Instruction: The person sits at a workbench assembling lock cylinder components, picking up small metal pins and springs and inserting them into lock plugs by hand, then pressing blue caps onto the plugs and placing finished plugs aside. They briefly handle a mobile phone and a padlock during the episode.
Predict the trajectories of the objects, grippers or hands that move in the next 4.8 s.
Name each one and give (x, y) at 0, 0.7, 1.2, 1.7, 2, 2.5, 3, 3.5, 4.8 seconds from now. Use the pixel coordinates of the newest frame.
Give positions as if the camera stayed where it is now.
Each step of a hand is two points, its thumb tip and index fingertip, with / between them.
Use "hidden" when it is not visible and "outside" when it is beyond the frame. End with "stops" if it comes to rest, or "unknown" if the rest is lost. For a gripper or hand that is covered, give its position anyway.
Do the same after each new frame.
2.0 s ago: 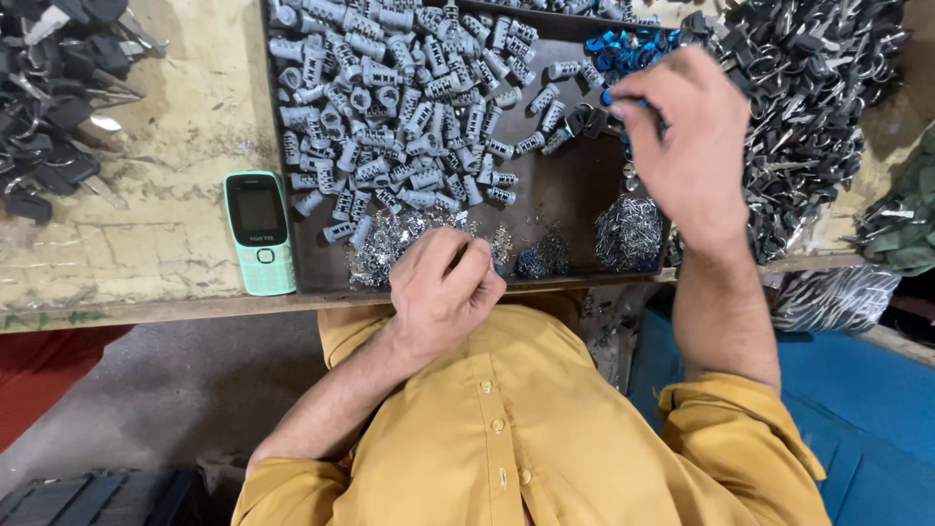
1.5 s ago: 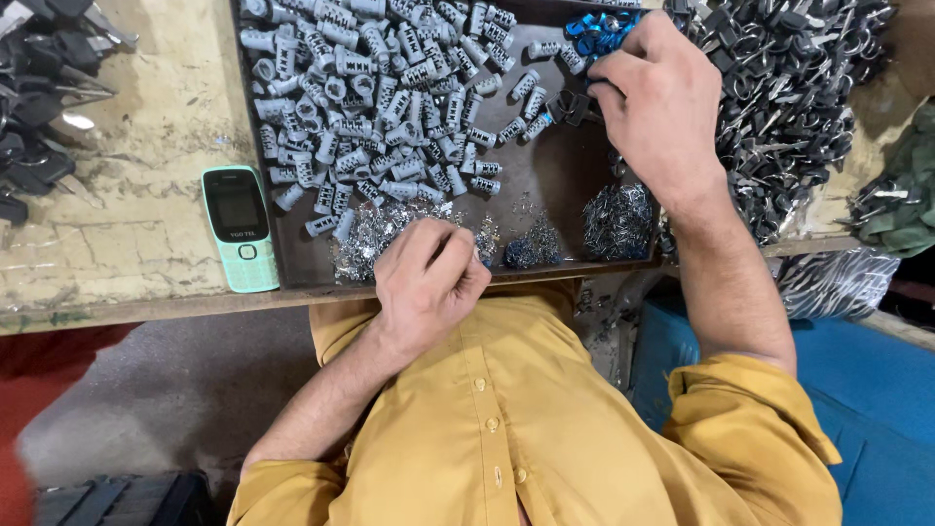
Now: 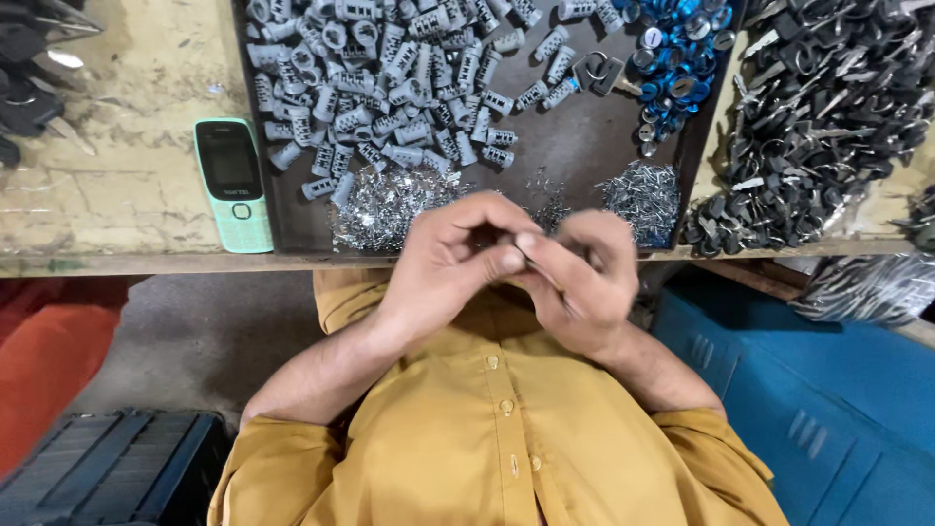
black-headed keys on a ring: (600, 73) (592, 202) (534, 260) (537, 238) (571, 242) (591, 250) (530, 255) (531, 248) hidden
grey slotted lock plug: (560, 94) (577, 164) (536, 205) (498, 243) (470, 236) (481, 244) (491, 253) hidden hidden
blue metal cap: (529, 262) (489, 222) (500, 231) (511, 240) (489, 235) (524, 275) (506, 259) hidden hidden
left hand: (519, 254)/(526, 236) (484, 231)/(490, 216) (495, 263)/(507, 243) (512, 251)/(511, 219) (495, 249)/(490, 222) (507, 262)/(525, 266) (508, 263)/(506, 247) (509, 258)/(512, 230) (444, 226)/(430, 210)
right hand: (502, 270)/(525, 232) (571, 194)/(590, 180) (532, 257)/(543, 235) (541, 225)/(535, 182) (557, 229)/(542, 190) (501, 289)/(529, 248) (545, 264)/(538, 232) (515, 269)/(497, 189) (477, 213)/(467, 201)

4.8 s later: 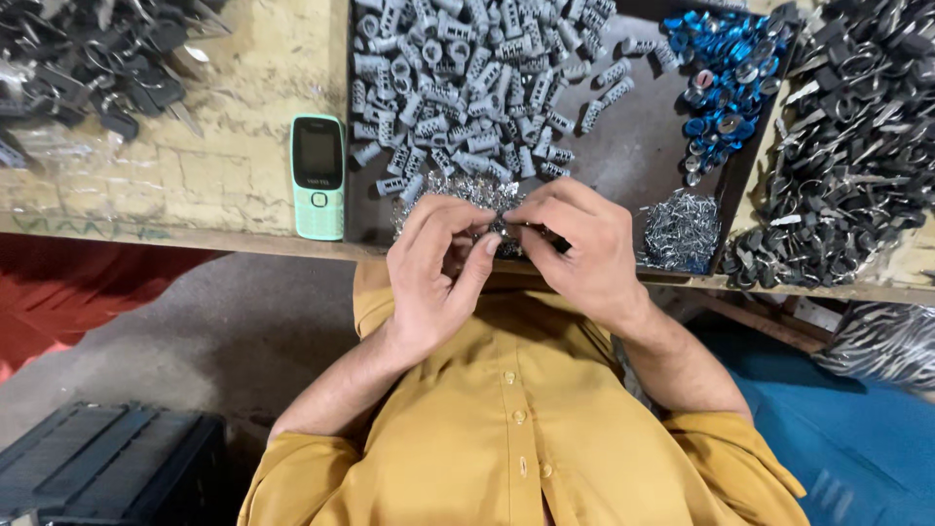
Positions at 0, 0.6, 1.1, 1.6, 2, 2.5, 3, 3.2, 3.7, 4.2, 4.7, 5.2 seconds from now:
left hand: (494, 234)/(483, 217) (508, 262)/(500, 257) (522, 295)/(520, 289) (506, 256)/(497, 259) (534, 262)/(525, 261) (567, 257)/(562, 259) (565, 259)/(558, 258) (551, 260)/(547, 260) (549, 263)/(540, 265) (580, 254)/(578, 264) (588, 257)/(587, 263) (635, 260)/(626, 265)
right hand: (523, 226)/(517, 213) (520, 255)/(526, 243) (529, 289)/(543, 283) (604, 218)/(596, 196) (625, 194)/(630, 188) (588, 262)/(589, 254) (628, 249)/(641, 228) (666, 256)/(674, 239) (715, 227)/(716, 240) (595, 258)/(613, 261) (596, 262)/(615, 263) (637, 273)/(667, 257)

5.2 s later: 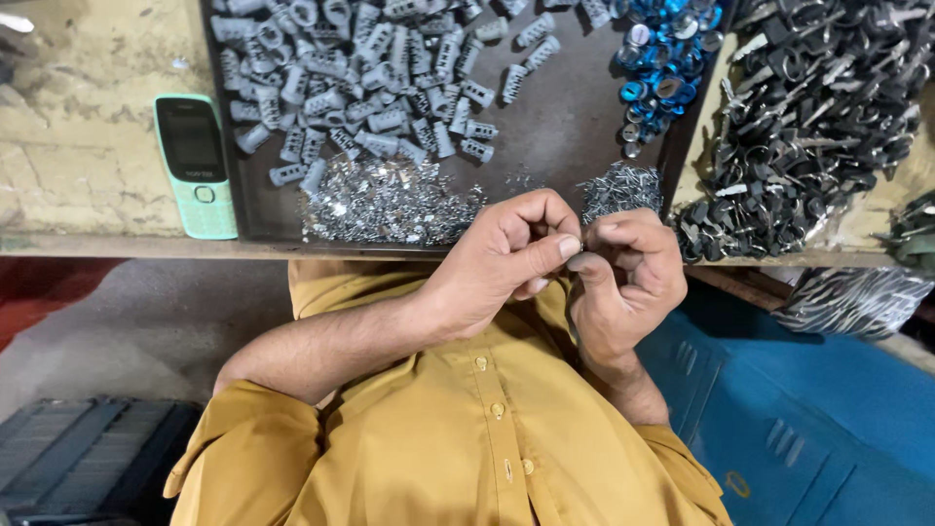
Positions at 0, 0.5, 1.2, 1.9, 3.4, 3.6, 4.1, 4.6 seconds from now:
grey slotted lock plug: (479, 130) (479, 130) (496, 183) (512, 233) hidden hidden hidden hidden
left hand: (574, 241)/(566, 246) (600, 228)/(592, 235) (458, 220)/(454, 228) (486, 232)/(483, 236) (466, 236)/(463, 227) (465, 232)/(460, 219) (496, 256)/(491, 243) (497, 257)/(490, 248)
right hand: (577, 254)/(610, 235) (612, 239)/(636, 231) (501, 146)/(497, 128) (519, 230)/(518, 208) (547, 181)/(562, 149) (633, 44)/(640, 25) (535, 229)/(527, 205) (523, 244)/(520, 223)

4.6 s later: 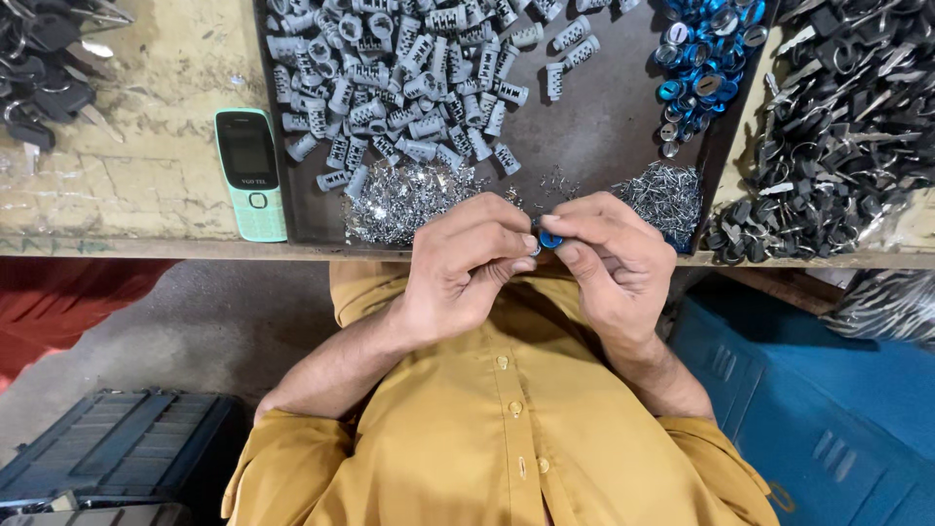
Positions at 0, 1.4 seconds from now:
left hand: (530, 258)/(524, 249) (519, 241)/(526, 220)
right hand: (557, 245)/(553, 224) (539, 266)/(551, 226)

